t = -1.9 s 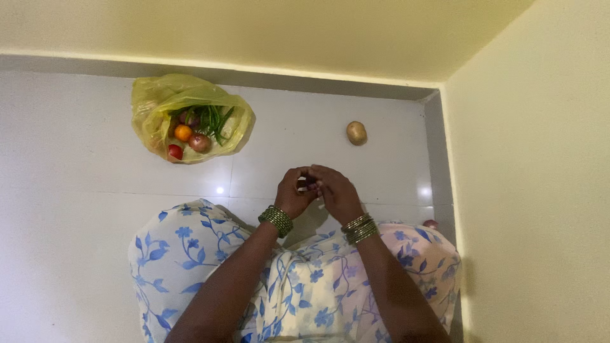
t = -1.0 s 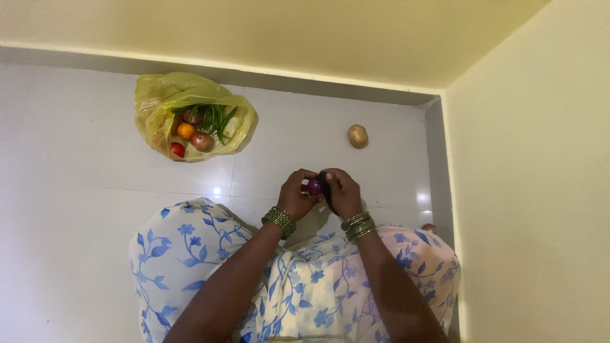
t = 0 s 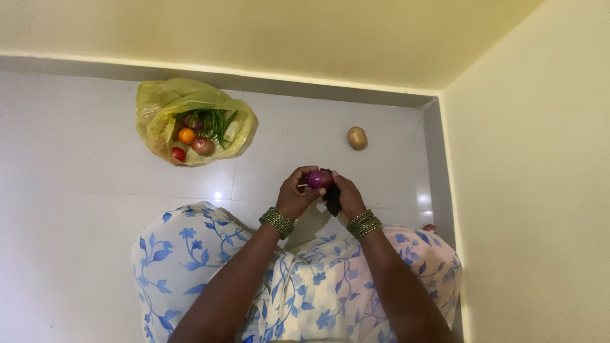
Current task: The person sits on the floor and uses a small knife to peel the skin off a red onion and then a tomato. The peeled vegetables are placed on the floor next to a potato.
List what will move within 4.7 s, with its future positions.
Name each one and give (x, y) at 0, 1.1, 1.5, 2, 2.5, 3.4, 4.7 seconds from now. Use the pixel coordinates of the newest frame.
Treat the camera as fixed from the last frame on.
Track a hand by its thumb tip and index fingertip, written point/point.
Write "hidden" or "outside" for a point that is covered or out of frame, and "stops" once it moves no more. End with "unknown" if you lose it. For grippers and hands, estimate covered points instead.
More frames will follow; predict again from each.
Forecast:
small black cloth: (332, 195) (330, 193) (311, 178) (329, 192) (327, 179) (329, 189) (330, 191)
left hand: (326, 191)/(318, 169) (323, 191)/(313, 170) (318, 191)/(312, 168) (324, 196)/(316, 172) (325, 193)/(312, 173) (327, 198)/(308, 178) (328, 196)/(314, 178)
right hand: (336, 172)/(322, 179) (331, 176)/(323, 173) (319, 190)/(311, 179) (333, 177)/(323, 177) (324, 177)/(326, 166) (326, 175)/(322, 171) (329, 174)/(322, 169)

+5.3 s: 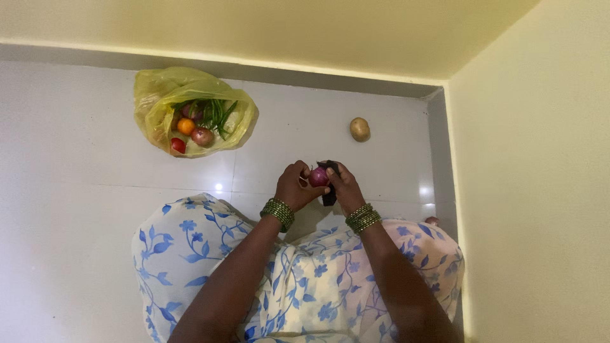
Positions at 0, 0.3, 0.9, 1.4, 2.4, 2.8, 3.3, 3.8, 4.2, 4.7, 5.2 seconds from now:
small black cloth: (330, 185) (333, 183) (334, 184) (335, 186) (338, 182) (359, 180) (453, 196) (347, 180) (337, 183) (342, 182) (395, 189)
large onion peel piece: hidden hidden (321, 186) (324, 189) (324, 190) (354, 196) (414, 207) stops
small onion peel piece: hidden hidden hidden hidden hidden hidden hidden hidden hidden (325, 185) (349, 183)
left hand: (328, 193)/(307, 178) (331, 196)/(310, 184) (326, 180)/(320, 192) (324, 183)/(314, 169) (321, 183)/(307, 165) (319, 182)/(304, 165) (319, 182)/(305, 164) (319, 190)/(315, 166) (322, 194)/(322, 170) (323, 185)/(313, 162) (310, 168)/(310, 164)
right hand: (329, 168)/(321, 165) (331, 165)/(325, 162) (337, 163)/(327, 160) (333, 164)/(330, 167) (323, 182)/(322, 186) (348, 182)/(354, 187) (442, 199)/(444, 204) (337, 187)/(338, 171) (331, 193)/(330, 173) (331, 188)/(334, 179) (393, 203)/(393, 196)

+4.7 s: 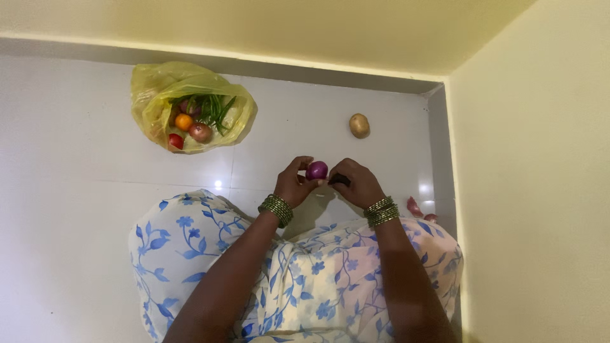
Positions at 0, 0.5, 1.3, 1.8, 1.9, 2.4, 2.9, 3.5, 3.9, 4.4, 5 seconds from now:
small black cloth: (340, 179) (393, 187) (334, 178) (333, 178) (334, 177) (334, 175) (333, 174) (335, 174) (342, 173) (341, 175) (377, 187)
small onion peel piece: (323, 182) (347, 180) (384, 177) stops
left hand: (321, 183)/(312, 160) (308, 166)/(308, 161) (313, 171)/(317, 161) (313, 168)/(315, 158) (314, 170)/(315, 158) (317, 173)/(314, 155) (316, 171)/(313, 154) stops
right hand: (329, 186)/(332, 177) (391, 200)/(391, 193) (321, 185)/(324, 166) (320, 182)/(327, 165) (320, 181)/(327, 164) (319, 177)/(328, 163) (319, 176)/(327, 163) (318, 175)/(328, 166) (325, 172)/(328, 168) (328, 169)/(329, 164) (372, 192)/(377, 190)

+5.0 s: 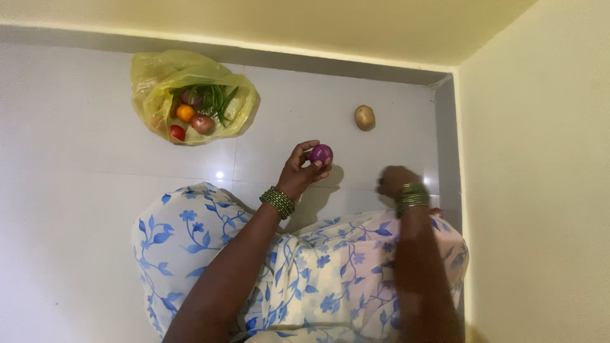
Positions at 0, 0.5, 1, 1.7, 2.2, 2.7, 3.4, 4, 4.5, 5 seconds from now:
red onion: (321, 155) (323, 156) (321, 157) (319, 159) (321, 160) (299, 165) (289, 156) (294, 159) (299, 162) (302, 162)
small black cloth: (382, 182) (398, 163) (403, 191) (380, 184) (430, 198) (401, 168) (303, 181) (332, 159) (357, 140) (419, 158)
left hand: (321, 161)/(318, 144) (322, 163)/(320, 144) (321, 163)/(319, 145) (321, 165)/(318, 146) (322, 168)/(321, 147) (304, 171)/(298, 155) (294, 160)/(285, 143) (299, 165)/(292, 147) (302, 169)/(298, 150) (305, 169)/(300, 150)
right hand: (377, 187)/(382, 185) (400, 172)/(395, 165) (407, 195)/(410, 199) (390, 186)/(379, 190) (433, 202)/(437, 203) (396, 182)/(400, 173) (311, 181)/(308, 178) (413, 198)/(425, 198) (366, 152)/(357, 141) (416, 177)/(419, 164)

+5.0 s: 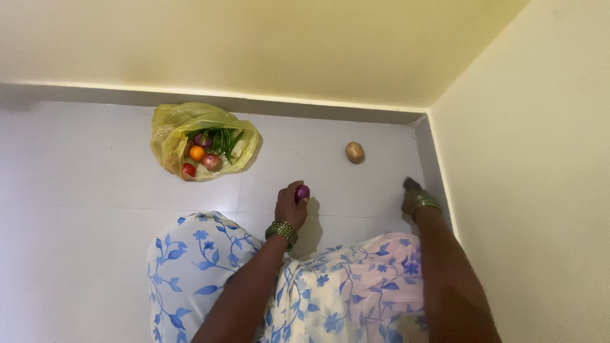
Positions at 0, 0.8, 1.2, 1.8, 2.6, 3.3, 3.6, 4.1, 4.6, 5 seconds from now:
small black cloth: (410, 185) (391, 191) (380, 195) (428, 215) (306, 191) (317, 186) (318, 183) (325, 186) stops
left hand: (305, 200)/(300, 182) (306, 202)/(304, 183) (307, 204)/(305, 186) (308, 206)/(307, 188) (309, 202)/(309, 190) (306, 194)/(303, 186) (309, 192)/(309, 186) stops
right hand: (409, 202)/(411, 190) (393, 226)/(402, 224) (387, 204)/(380, 198) (394, 215)/(397, 216) (321, 203)/(312, 192) (318, 204)/(318, 189) (326, 195)/(322, 186) (326, 198)/(326, 186) (322, 201)/(324, 194) (321, 203)/(323, 194)

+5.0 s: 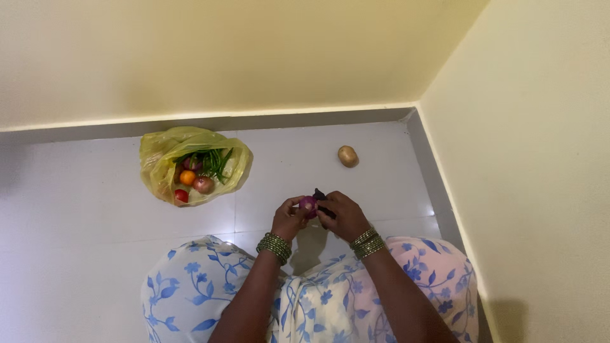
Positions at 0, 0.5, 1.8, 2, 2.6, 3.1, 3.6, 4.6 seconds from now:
small black cloth: (322, 200) (320, 202) (324, 209) (324, 210) (324, 207) (323, 208) (323, 208) (336, 237)
right hand: (318, 214)/(320, 203) (320, 213)/(321, 208) (321, 218)/(320, 206) (319, 220)/(321, 207) (322, 214)/(322, 204) (323, 212)/(322, 205) (320, 216)/(321, 206) (335, 225)/(326, 216)

